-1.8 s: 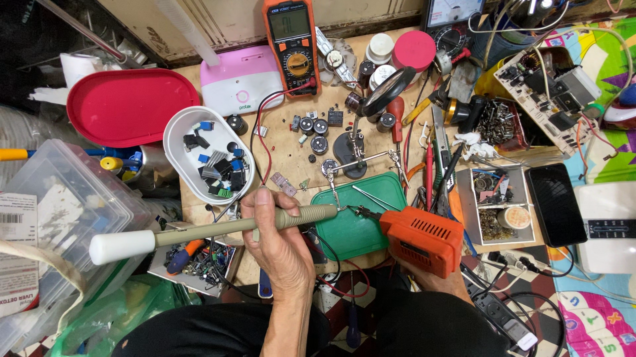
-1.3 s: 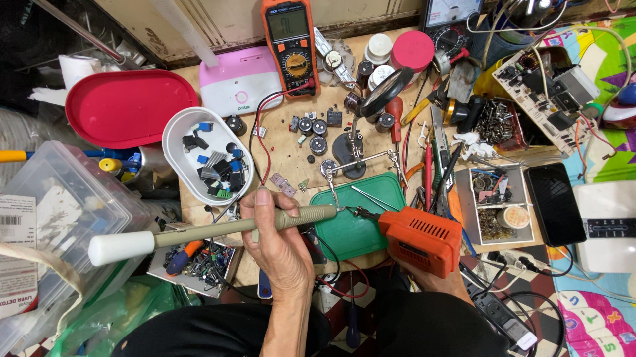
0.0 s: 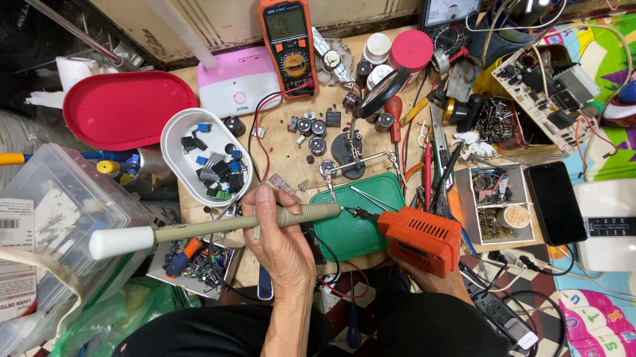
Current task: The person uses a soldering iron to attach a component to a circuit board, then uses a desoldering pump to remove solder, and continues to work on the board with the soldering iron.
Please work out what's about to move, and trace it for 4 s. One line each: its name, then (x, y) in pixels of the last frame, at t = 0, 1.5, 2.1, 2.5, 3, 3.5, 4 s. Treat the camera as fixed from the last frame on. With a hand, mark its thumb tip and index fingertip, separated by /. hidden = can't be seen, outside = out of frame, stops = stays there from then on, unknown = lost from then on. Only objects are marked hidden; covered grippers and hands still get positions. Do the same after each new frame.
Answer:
beige desoldering pump with white cap: (238, 223) (206, 220) (215, 250) (227, 246) (397, 265) (413, 303) (384, 312)
orange soldering gun: (419, 239) (487, 263) (558, 271) (553, 265) outside outside (474, 232)
left hand: (262, 193)/(273, 202) (232, 186)/(237, 202) (235, 219)/(228, 227) (262, 217)/(250, 221) (422, 257)/(404, 245) (418, 287)/(397, 297) (386, 298)/(381, 291)
right hand: (390, 262)/(415, 227) (444, 269)/(478, 233) (518, 278)/(521, 282) (514, 275)/(521, 272) (603, 272)/(607, 276) outside (399, 261)/(412, 211)

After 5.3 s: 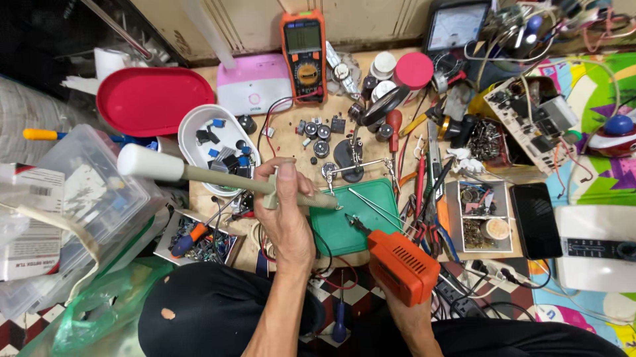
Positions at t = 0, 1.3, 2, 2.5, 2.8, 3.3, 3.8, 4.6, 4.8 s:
beige desoldering pump with white cap: (256, 186) (263, 194) (261, 194) (261, 192) (256, 194) (260, 193) (263, 188) (268, 178) (272, 168)
left hand: (285, 171)/(291, 169) (290, 167)/(292, 174) (287, 167)/(289, 174) (287, 168)/(289, 173) (278, 170)/(281, 176) (282, 169)/(287, 177) (286, 166)/(290, 172) (293, 159)/(291, 164) (295, 150)/(292, 153)
right hand: (373, 267)/(381, 244) (367, 259)/(380, 236) (367, 260)/(385, 232) (367, 256)/(389, 225) (370, 259)/(387, 231) (371, 260)/(392, 230) (369, 260)/(383, 237) stops

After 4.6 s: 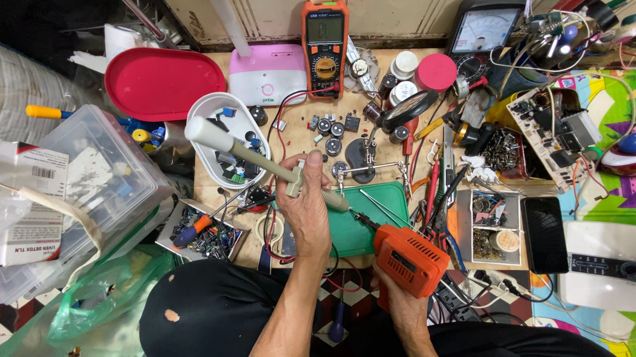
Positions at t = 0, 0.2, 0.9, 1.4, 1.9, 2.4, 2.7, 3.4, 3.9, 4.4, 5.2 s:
beige desoldering pump with white cap: (284, 174) (289, 164) (310, 136) (336, 204) (365, 324) (383, 299) (386, 292) (307, 218) (325, 213) (328, 209) (284, 183)
orange soldering gun: (409, 259) (409, 259) (409, 257) (466, 290) (530, 280) (498, 243) (504, 246) (462, 280) (421, 271) (418, 272) (411, 267)
left hand: (312, 155)/(309, 161) (315, 147)/(309, 149) (337, 128)/(333, 137) (342, 213)/(324, 200) (355, 309)/(358, 303) (383, 286)/(394, 278) (387, 291)/(395, 281) (333, 219)/(329, 212) (350, 214)/(340, 202) (347, 209)/(337, 201) (303, 171)/(304, 167)
right hand: (378, 263)/(392, 239) (378, 264)/(391, 244) (377, 263)/(385, 249) (416, 281)/(438, 255) (465, 279)/(467, 273) (442, 235)/(444, 243) (444, 242)/(447, 250) (417, 275)/(439, 258) (388, 269)/(404, 246) (387, 275)/(388, 281) (380, 271)/(394, 244)

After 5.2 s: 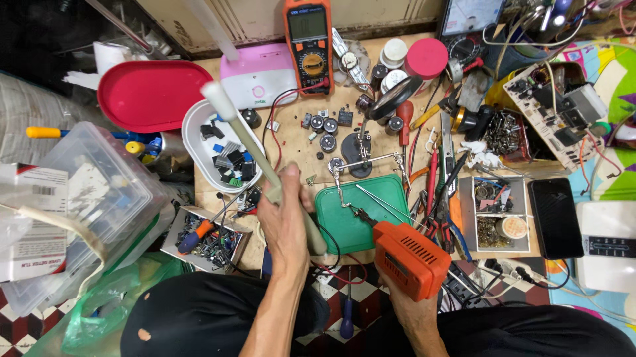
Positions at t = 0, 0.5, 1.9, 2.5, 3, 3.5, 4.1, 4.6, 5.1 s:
beige desoldering pump with white cap: (272, 181) (253, 180) (268, 179) (268, 179) (266, 178) (266, 177) (271, 168) (288, 155) (293, 151)
left hand: (289, 168)/(293, 164) (277, 160)/(278, 159) (282, 163)/(290, 166) (281, 162)/(293, 170) (280, 161)/(291, 166) (276, 160)/(287, 160) (285, 150)/(292, 150) (306, 141)/(309, 141) (312, 136)/(314, 138)
right hand: (378, 263)/(391, 236) (373, 260)/(378, 236) (376, 262)/(393, 232) (374, 262)/(386, 238) (376, 258)/(385, 236) (376, 258)/(382, 249) (374, 258)/(389, 232) (373, 258)/(393, 226) (373, 259)/(394, 225)

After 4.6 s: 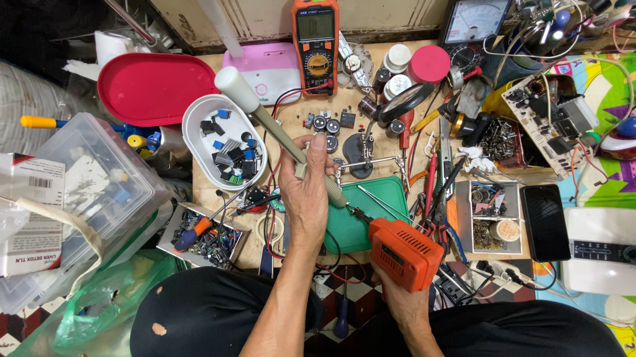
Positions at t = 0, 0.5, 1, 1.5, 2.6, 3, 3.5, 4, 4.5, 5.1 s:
beige desoldering pump with white cap: (297, 155) (302, 150) (307, 147) (315, 141) (262, 130) (359, 299) (368, 302) (386, 308) (302, 214) (324, 209)
orange soldering gun: (405, 253) (405, 253) (405, 253) (405, 253) (415, 265) (542, 253) (486, 240) (510, 259) (459, 269) (422, 261)
left hand: (317, 141)/(318, 141) (323, 136)/(323, 138) (327, 132)/(328, 135) (336, 128)/(337, 130) (292, 117)/(278, 115) (343, 315)/(368, 279) (355, 293)/(372, 273) (391, 295)/(399, 286) (328, 210)/(323, 205) (343, 205)/(339, 198)
right hand: (375, 258)/(394, 227) (375, 259)/(395, 226) (374, 259)/(393, 228) (374, 258)/(395, 227) (382, 267)/(399, 237) (472, 249)/(478, 240) (430, 247)/(428, 242) (443, 255)/(441, 249) (414, 273)/(437, 242) (384, 264)/(392, 247)

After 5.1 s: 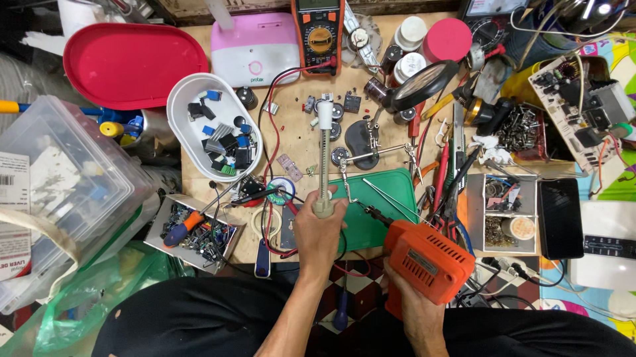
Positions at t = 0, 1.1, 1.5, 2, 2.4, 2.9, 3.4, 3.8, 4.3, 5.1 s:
beige desoldering pump with white cap: (323, 203) (325, 202) (326, 203) (326, 202) (325, 202) (289, 183) (258, 142) (279, 153) (287, 148) (266, 156)
left hand: (343, 200)/(340, 191) (344, 202)/(339, 190) (344, 201)/(340, 191) (344, 202)/(339, 191) (343, 202)/(339, 191) (312, 169)/(311, 172) (276, 123)/(281, 125) (306, 130)/(302, 133) (332, 136)/(308, 133) (289, 136)/(295, 138)
right hand: (386, 263)/(395, 244) (384, 260)/(389, 249) (381, 265)/(397, 239) (381, 260)/(392, 242) (383, 259)/(384, 260) (383, 258)/(382, 256) (382, 258)/(383, 257) (382, 257)/(384, 258) (380, 255)/(401, 242) (382, 256)/(382, 257)

